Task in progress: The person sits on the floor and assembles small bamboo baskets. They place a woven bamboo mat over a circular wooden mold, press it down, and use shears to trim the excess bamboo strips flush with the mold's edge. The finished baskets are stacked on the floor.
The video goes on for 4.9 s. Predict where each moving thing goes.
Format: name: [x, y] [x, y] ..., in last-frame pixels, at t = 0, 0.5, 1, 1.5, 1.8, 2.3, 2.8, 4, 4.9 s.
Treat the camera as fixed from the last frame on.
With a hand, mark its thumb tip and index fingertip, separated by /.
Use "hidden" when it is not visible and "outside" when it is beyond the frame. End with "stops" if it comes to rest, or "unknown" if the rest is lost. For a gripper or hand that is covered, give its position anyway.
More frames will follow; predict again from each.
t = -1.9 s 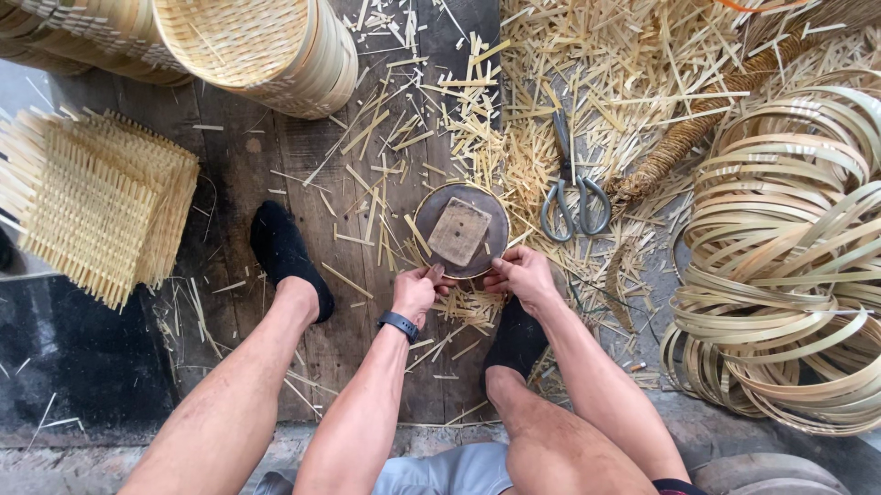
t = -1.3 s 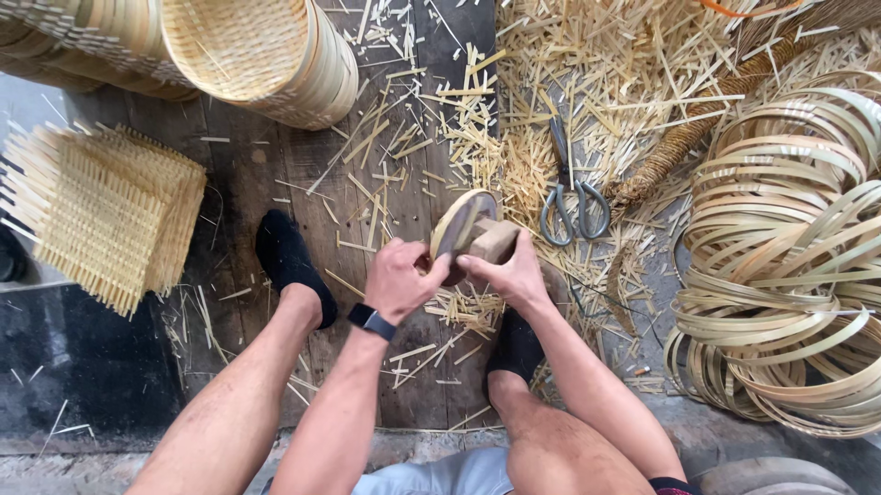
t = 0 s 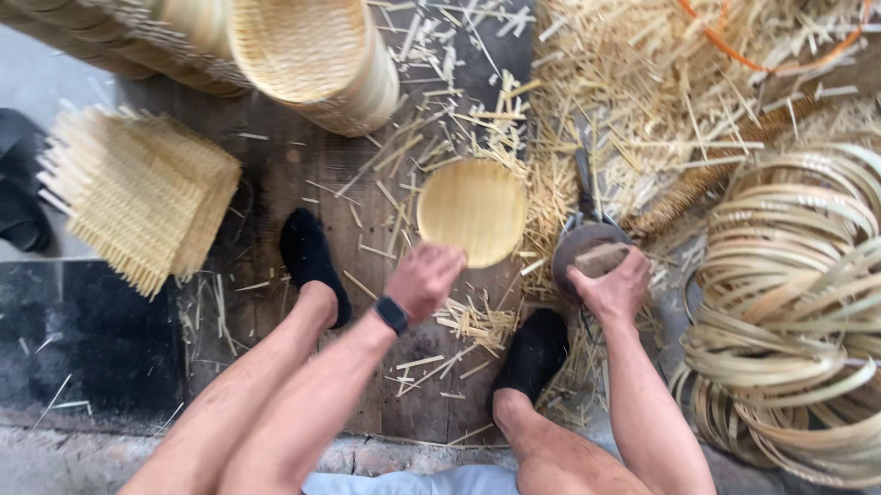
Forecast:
round wooden mold with block handle: [592, 260] [591, 257] [600, 257] [622, 268] stops
small round woven bamboo basket: [472, 210] [280, 19] [281, 29] [288, 29] [288, 29] [313, 33] [308, 34] outside hidden
short stack of bamboo baskets: [324, 66] [324, 66] [324, 66] [324, 66] [324, 66] [339, 80] [329, 82] outside [308, 82]
left hand: [447, 267]/[464, 252] [313, 97]/[321, 93] [316, 105]/[323, 103] [223, 73]/[183, 44] [274, 37]/[248, 29] [280, 37]/[307, 95] [254, 53]/[286, 52] [369, 74]/[320, 30] [299, 392]/[297, 366]
right hand: [571, 271]/[627, 249] [571, 271]/[629, 247] [578, 270]/[637, 248] [517, 180]/[542, 111] [383, 19]/outside outside/[399, 0] outside outside/[411, 11] [686, 379]/[677, 370]

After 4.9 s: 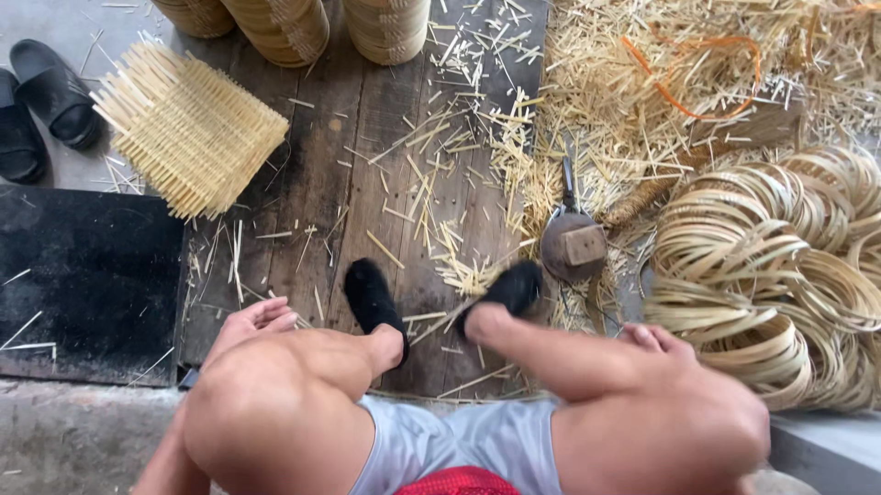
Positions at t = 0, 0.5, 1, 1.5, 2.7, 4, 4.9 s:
round wooden mold with block handle: [574, 247] [574, 247] [574, 247] [565, 254] [471, 214] stops
square woven bamboo mat: [186, 131] [186, 131] [186, 131] [186, 131] [147, 123] [96, 60] [171, 111]
left hand: [291, 318]/[286, 300] [289, 338]/[284, 322] [268, 346]/[263, 332] [258, 251]/[244, 215] [245, 154]/[197, 104] [28, 91]/[37, 86] [159, 110]/[149, 101]
right hand: [632, 322]/[622, 323] [614, 376]/[611, 374] [604, 364]/[611, 360] [553, 265]/[606, 233] [511, 249]/[504, 260] [511, 249]/[498, 255] [511, 249]/[498, 255]

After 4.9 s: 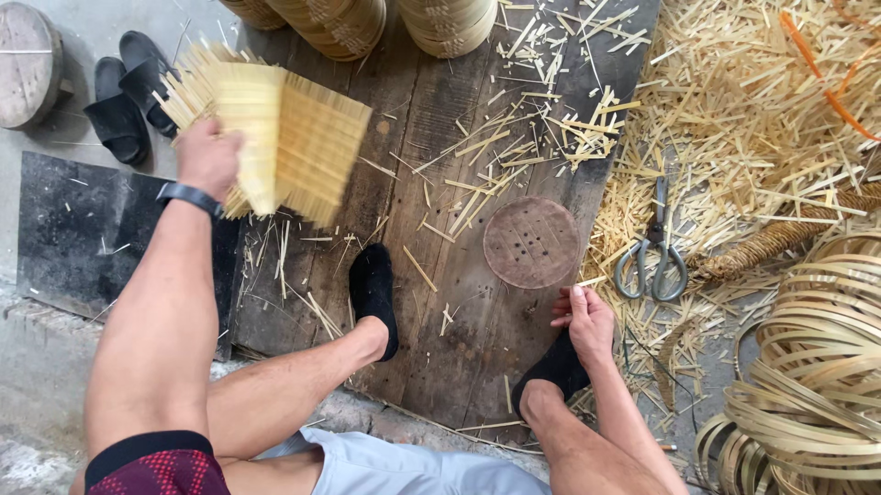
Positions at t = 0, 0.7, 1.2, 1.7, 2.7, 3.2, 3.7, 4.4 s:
square woven bamboo mat: [251, 131] [536, 246] [541, 251] stops
thin bamboo hoop: hidden hidden hidden hidden hidden outside outside [580, 358]
left hand: [237, 134]/[230, 125] [520, 301]/[534, 287] [493, 245]/[486, 235] [497, 256]/[478, 237] [514, 304]/[514, 306] [529, 337]/[529, 334] [587, 357]/[590, 354] [528, 262]/[550, 266]
right hand: [577, 289]/[562, 291] [584, 265]/[582, 261] [578, 267]/[585, 259] [575, 267]/[585, 259] [809, 339]/[792, 329] outside outside [643, 339]/[660, 313]

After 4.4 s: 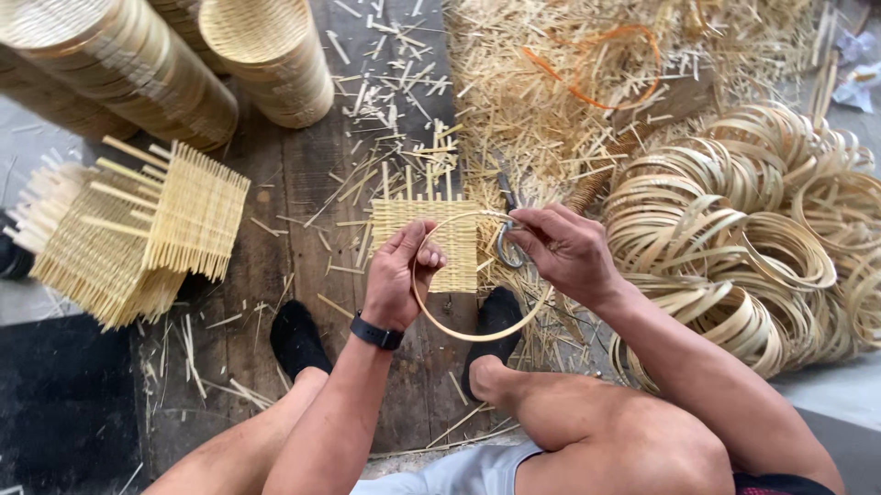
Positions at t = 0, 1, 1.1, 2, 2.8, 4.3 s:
thin bamboo hoop: [479, 275] [493, 315] [487, 318] [449, 253] [419, 235] [428, 240]
left hand: [415, 224]/[433, 222] [426, 210]/[456, 251] [424, 212]/[449, 248] [383, 213]/[386, 242] [375, 227]/[384, 225] [387, 244]/[380, 239]
right hand: [508, 233]/[511, 211] [441, 269]/[453, 255] [438, 264]/[452, 252] [501, 190]/[503, 228] [464, 233]/[466, 226] [468, 227]/[473, 228]

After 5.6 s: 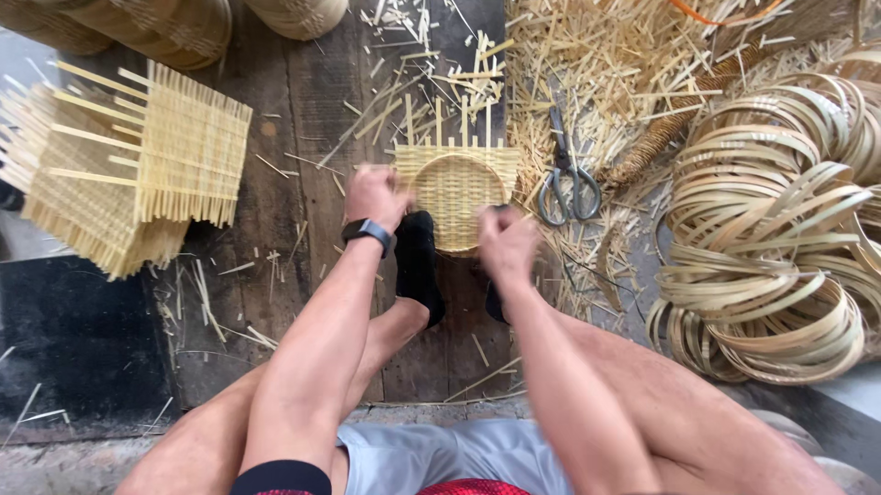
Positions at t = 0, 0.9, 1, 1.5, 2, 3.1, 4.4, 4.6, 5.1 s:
square woven bamboo mat: [456, 197] [463, 201] [462, 198] [457, 202] [456, 209] [430, 189] [497, 184] stops
thin bamboo hoop: [456, 202] [463, 205] [462, 203] [456, 206] [456, 212] [429, 200] [425, 209] stops
left hand: [411, 194]/[400, 184] [454, 159]/[447, 160] [453, 156]/[448, 156] [452, 156]/[439, 145] [411, 180]/[407, 188] [396, 197]/[390, 182] [377, 216]/[374, 208] [401, 217]/[396, 209] [491, 236]/[437, 199]
right hand: [484, 209]/[487, 228] [469, 169]/[470, 155] [467, 153]/[465, 145] [473, 140]/[469, 135] [427, 160]/[455, 164] [450, 227]/[461, 214] [444, 247]/[453, 196] [449, 253]/[456, 198] [561, 231]/[576, 212]

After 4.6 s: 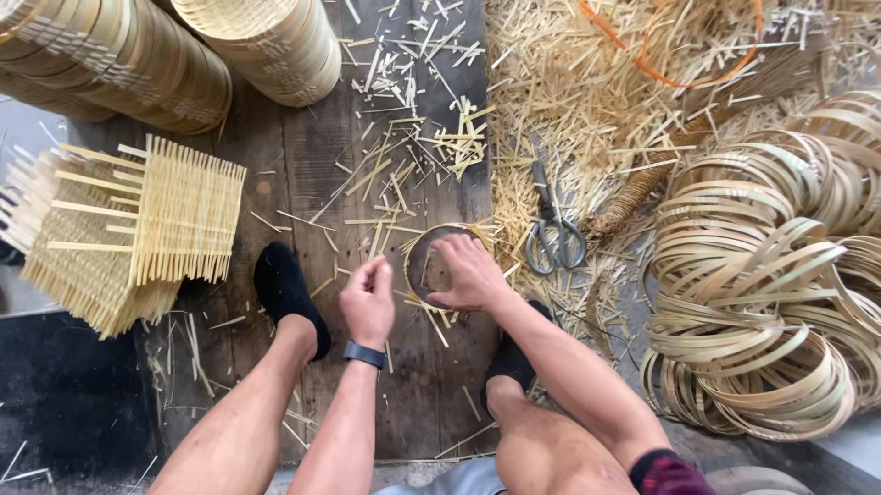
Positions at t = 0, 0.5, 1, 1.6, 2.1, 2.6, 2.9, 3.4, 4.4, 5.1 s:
round wooden mold with block handle: [440, 265] [448, 262] [452, 250] [451, 251] [459, 261] [452, 254] [449, 256] [447, 259] [447, 255] [449, 262]
square woven bamboo mat: [472, 231] [472, 231] [483, 220] [475, 218] [468, 223] [461, 215] [453, 216] [448, 216] [456, 215] [462, 218]
thin bamboo hoop: [409, 258] [409, 258] [445, 213] [444, 212] [450, 221] [443, 214] [440, 217] stops
metal shears: [549, 223] [547, 223] [521, 276] [511, 247] [512, 244] [508, 244] [520, 251] [517, 251] [516, 246] [506, 245]
left hand: [385, 264]/[382, 256] [473, 281]/[420, 246] [479, 271]/[422, 238] [473, 275]/[425, 234] [469, 291]/[450, 231] [470, 278]/[431, 227] [457, 284]/[432, 231] [448, 289]/[455, 236] [456, 287]/[432, 226] [446, 295]/[449, 232]
right hand: [433, 298]/[438, 246] [549, 269]/[564, 248] [518, 292]/[549, 278] [525, 258]/[545, 253] [537, 255]/[551, 242] [517, 258]/[543, 242] [536, 257]/[557, 252] [537, 258]/[558, 249] [532, 257]/[553, 242] [518, 254]/[541, 245]

